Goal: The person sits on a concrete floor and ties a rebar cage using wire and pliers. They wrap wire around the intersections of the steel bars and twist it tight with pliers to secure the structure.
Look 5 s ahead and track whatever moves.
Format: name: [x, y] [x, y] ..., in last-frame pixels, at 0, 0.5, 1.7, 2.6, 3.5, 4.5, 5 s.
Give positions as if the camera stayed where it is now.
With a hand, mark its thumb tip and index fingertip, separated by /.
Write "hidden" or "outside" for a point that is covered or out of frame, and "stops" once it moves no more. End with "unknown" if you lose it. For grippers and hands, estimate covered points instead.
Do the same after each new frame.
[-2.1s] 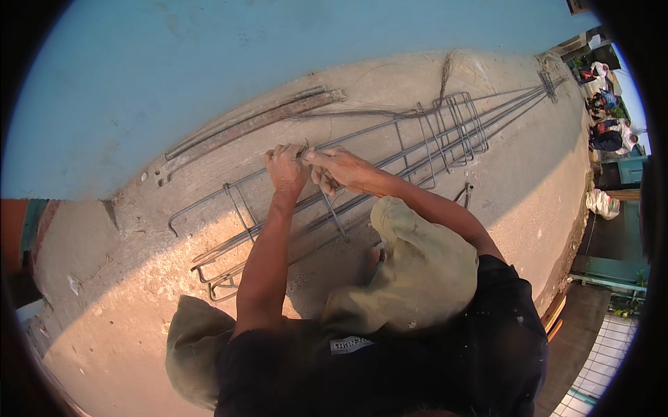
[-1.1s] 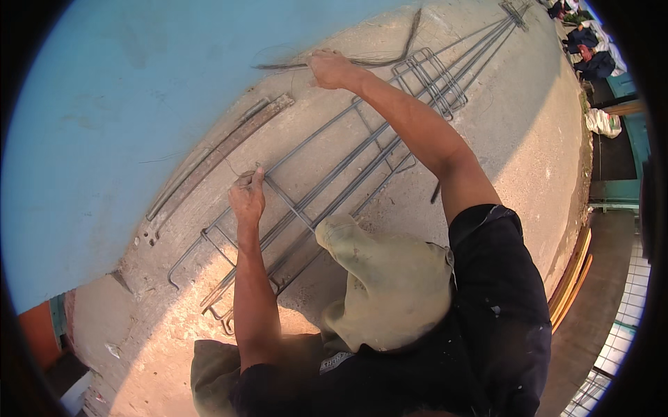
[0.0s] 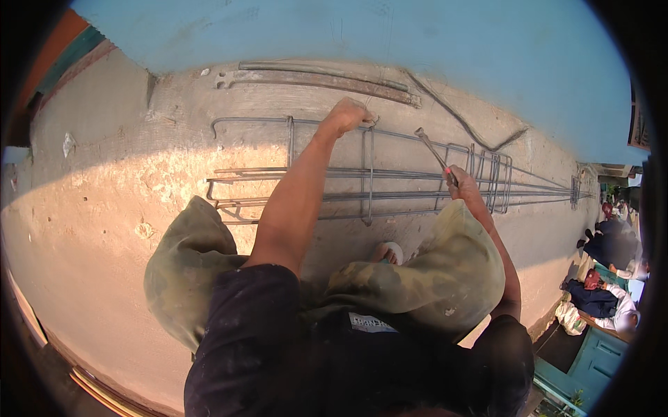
steel pliers with red-marked handles: [437, 156] [391, 112] [395, 92] [386, 102] [394, 106] [424, 100] [439, 111]
left hand: [373, 116]/[367, 121] [378, 115]/[371, 122] [414, 121]/[411, 111] [230, 93]/[216, 103] [359, 99]/[341, 71] [416, 118]/[405, 114] [424, 133]/[417, 107]
right hand: [449, 185]/[446, 177] [435, 117]/[423, 106] [438, 89]/[433, 86] [428, 81]/[414, 70] [436, 86]/[427, 81] [435, 103]/[435, 104] [432, 116]/[442, 120]

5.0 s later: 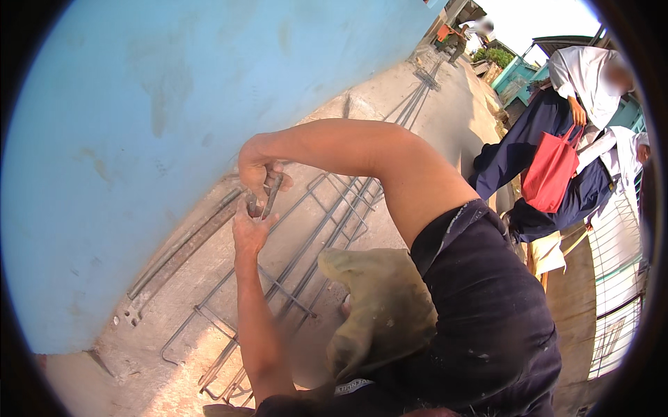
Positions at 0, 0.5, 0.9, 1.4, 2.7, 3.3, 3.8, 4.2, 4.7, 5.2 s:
steel pliers with red-marked handles: [267, 194] [281, 209] [287, 220] [291, 224] [299, 162] stops
short piece of tie wire: hidden hidden hidden hidden [265, 218] [261, 256] [255, 211] [292, 211] [254, 216] [245, 228]
left hand: [276, 217]/[254, 204] [270, 203]/[261, 200] [281, 204]/[290, 202] [291, 205]/[296, 208] [251, 211]/[255, 214] [197, 226]/[203, 227] [237, 207]/[241, 209] [249, 221]/[243, 222] [198, 205]/[184, 192] [197, 261]/[180, 238]
right hand: [267, 202]/[277, 195] [297, 231]/[296, 235] [312, 240]/[310, 245] [315, 247]/[317, 251] [281, 217]/[277, 202] [290, 265]/[287, 266] [282, 237]/[271, 209] [302, 225]/[297, 227] [263, 216]/[261, 216] [251, 230]/[247, 228]

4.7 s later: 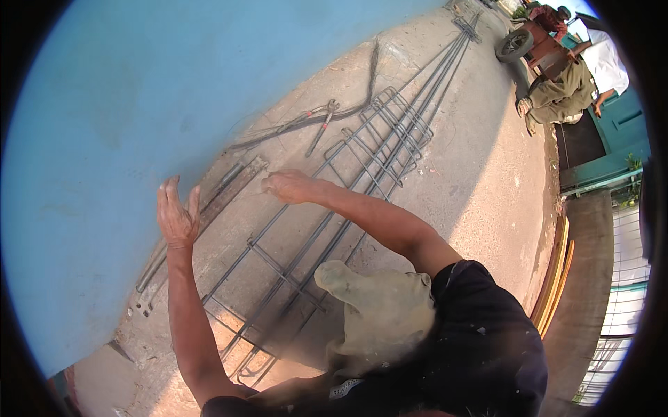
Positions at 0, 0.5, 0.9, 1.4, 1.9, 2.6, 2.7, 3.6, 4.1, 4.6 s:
short piece of tie wire: [263, 191] [255, 200] [253, 209] [254, 208] [260, 203] [309, 193] [348, 223] [333, 258] [325, 275] [322, 285]
left hand: [193, 193]/[175, 181] [203, 241]/[183, 218] [204, 243]/[186, 221] [205, 241]/[188, 219] [207, 235]/[190, 216] [257, 259]/[234, 252] [301, 288]/[277, 280] [333, 296]/[316, 297] [330, 298]/[315, 299] [326, 301]/[312, 299]
right hand: [274, 192]/[271, 190] [262, 203]/[257, 200] [265, 204]/[265, 207] [268, 204]/[267, 205] [270, 198]/[271, 196] [325, 205]/[323, 205] [354, 227]/[351, 230] [370, 288]/[361, 287] [330, 282]/[322, 279] [324, 288]/[317, 288]

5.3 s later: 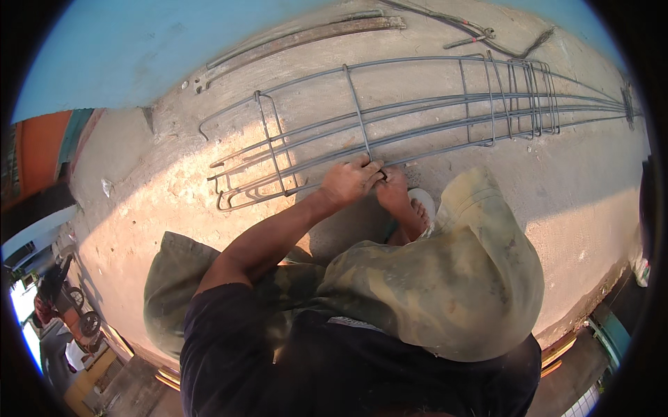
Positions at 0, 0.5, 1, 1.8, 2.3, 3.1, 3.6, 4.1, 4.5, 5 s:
short piece of tie wire: [382, 172] [381, 165] [379, 166] [376, 168] [374, 162] [378, 164] [368, 165] [377, 173] [369, 161] [369, 156]
left hand: [379, 177]/[379, 165] [375, 169]/[375, 160] [374, 170]/[374, 163] [372, 175]/[375, 165] [371, 173]/[364, 155] [363, 162]/[359, 155] [365, 168]/[366, 160] [357, 184]/[366, 157] [360, 177]/[366, 149] [371, 163]/[370, 163]
right hand: [376, 178]/[376, 173] [375, 170]/[374, 166] [373, 171]/[375, 168] [376, 174]/[375, 168] [377, 169]/[378, 167] [375, 167]/[379, 171] [372, 170]/[375, 172] [384, 188]/[385, 186] [384, 175]/[382, 170] [381, 162]/[378, 156]

